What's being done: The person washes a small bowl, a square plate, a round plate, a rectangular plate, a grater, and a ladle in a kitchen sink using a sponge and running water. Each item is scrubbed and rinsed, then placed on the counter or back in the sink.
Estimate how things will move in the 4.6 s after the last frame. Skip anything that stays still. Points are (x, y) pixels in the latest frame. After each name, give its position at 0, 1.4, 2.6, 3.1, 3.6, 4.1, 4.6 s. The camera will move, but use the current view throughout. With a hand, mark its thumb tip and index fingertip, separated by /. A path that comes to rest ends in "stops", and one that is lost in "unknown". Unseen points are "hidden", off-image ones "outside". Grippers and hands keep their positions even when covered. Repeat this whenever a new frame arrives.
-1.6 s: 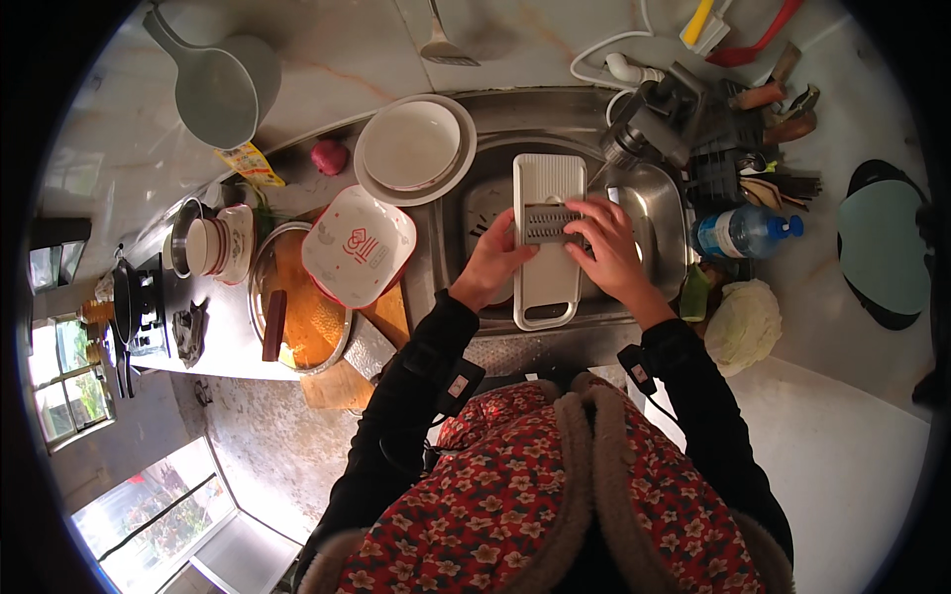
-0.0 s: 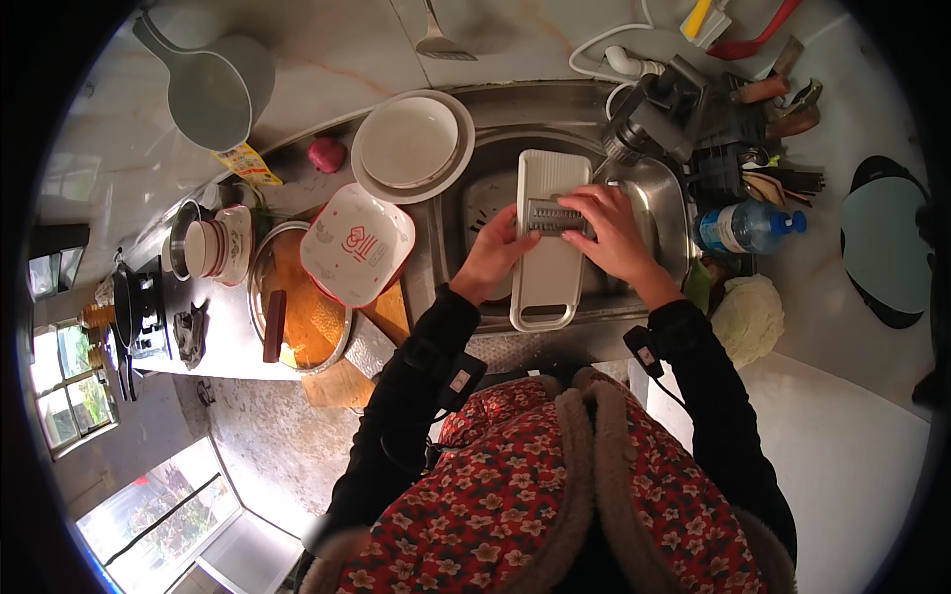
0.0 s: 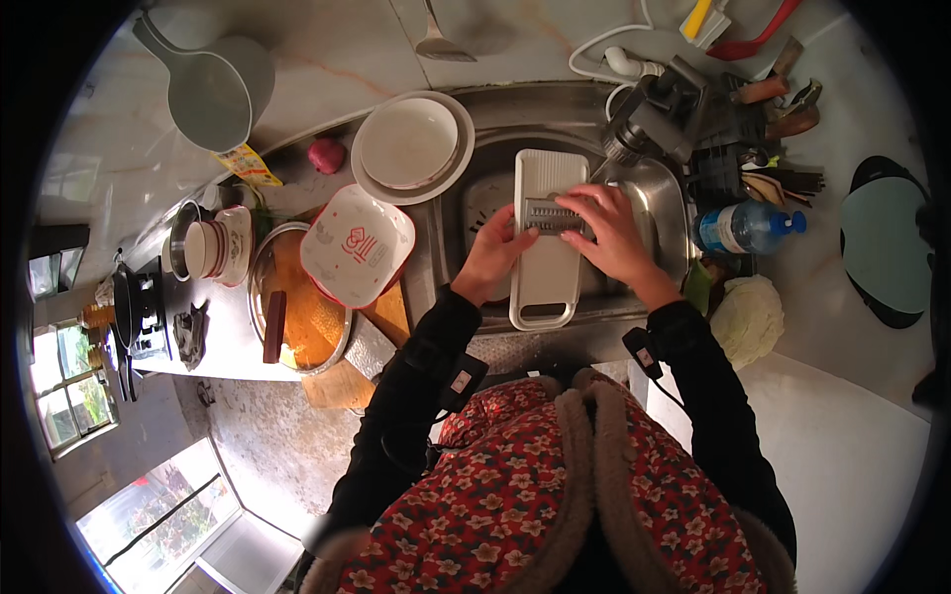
white plastic grater: (547, 239) (561, 240) (581, 201) (564, 226) (630, 225) (746, 240) (893, 375)
left hand: (534, 235)/(535, 209) (556, 223)/(555, 217) (566, 210)/(569, 205) (546, 212)/(560, 213) (535, 220)/(558, 232) (515, 236)/(529, 237) (528, 236)/(541, 240)
right hand: (570, 237)/(564, 204) (568, 208)/(579, 198) (608, 177)/(607, 163) (612, 245)/(608, 207) (653, 236)/(650, 230) (762, 268)/(754, 264) (891, 395)/(890, 403)

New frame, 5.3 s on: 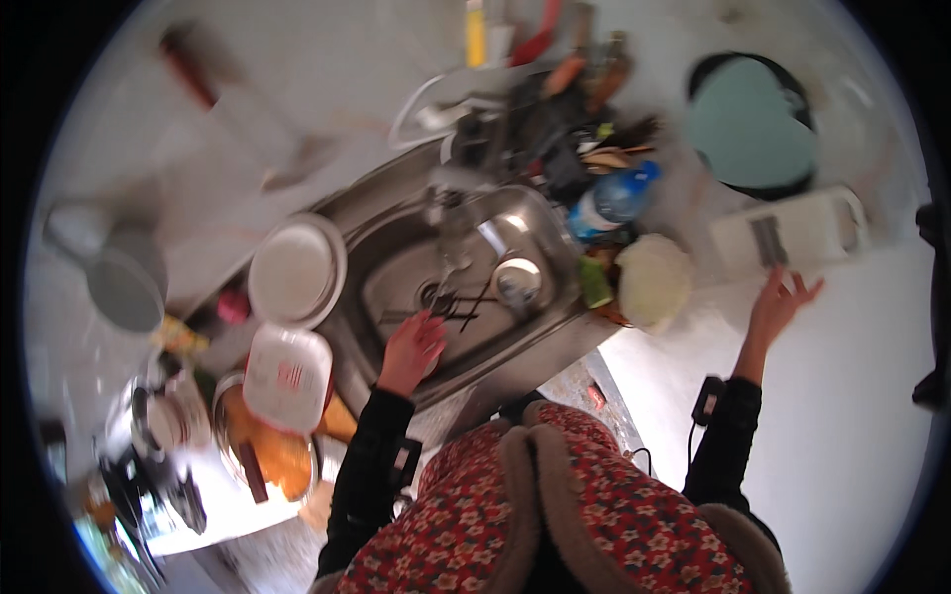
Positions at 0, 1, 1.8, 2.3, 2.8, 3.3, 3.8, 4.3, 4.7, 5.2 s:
metal ladle with wooden handle: (440, 293) (437, 305) (452, 318) (446, 320) (446, 325) stops
gray dishcloth sponge: (517, 294) (515, 287) (463, 259) (449, 249) (457, 262) (483, 258) (467, 276) (478, 264) (471, 279) (467, 281)
left hand: (412, 320)/(426, 314) (422, 350)/(402, 342) (438, 379)/(424, 378) (433, 393)/(417, 386) (427, 397)/(412, 391) (429, 409)/(414, 399) (436, 392)/(420, 384) (427, 407)/(411, 399) (430, 401)/(414, 394) (437, 403)/(420, 397)
right hand: (777, 265)/(818, 279) (521, 304)/(513, 294) (476, 266)/(472, 253) (450, 262)/(447, 251) (459, 260)/(456, 252) (476, 248)/(471, 254) (475, 250)/(468, 256) (478, 247)/(476, 255) (474, 256)/(471, 259) (472, 251)/(465, 260)

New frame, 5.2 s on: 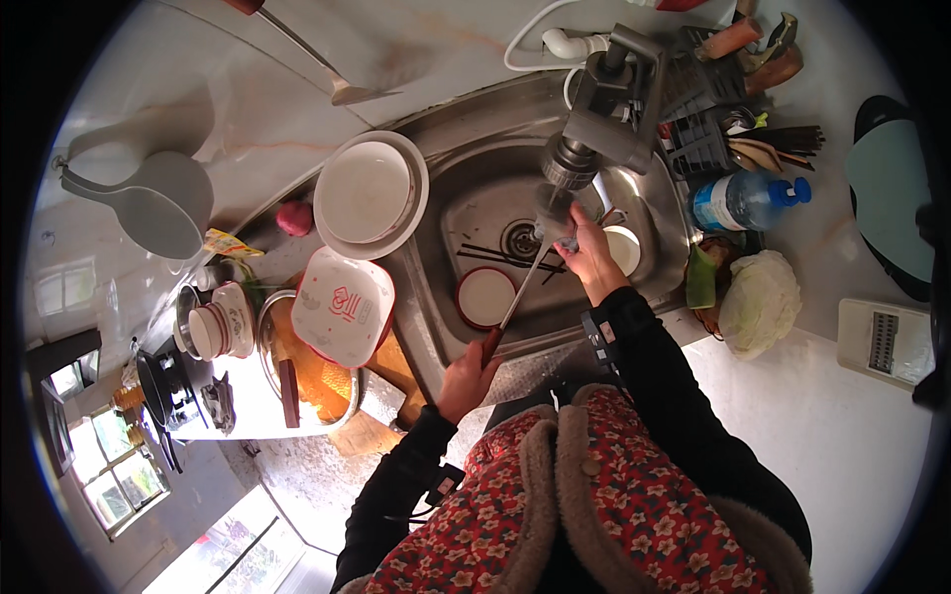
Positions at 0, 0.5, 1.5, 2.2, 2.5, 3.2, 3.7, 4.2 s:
gray dishcloth sponge: (562, 232) (544, 219) (556, 226) (580, 206) (576, 206) (570, 212) (570, 199) (575, 197)
left hand: (499, 361)/(482, 350) (508, 351)/(494, 336) (496, 359)/(487, 348) (477, 365)/(469, 351) (475, 365)/(463, 354) stops

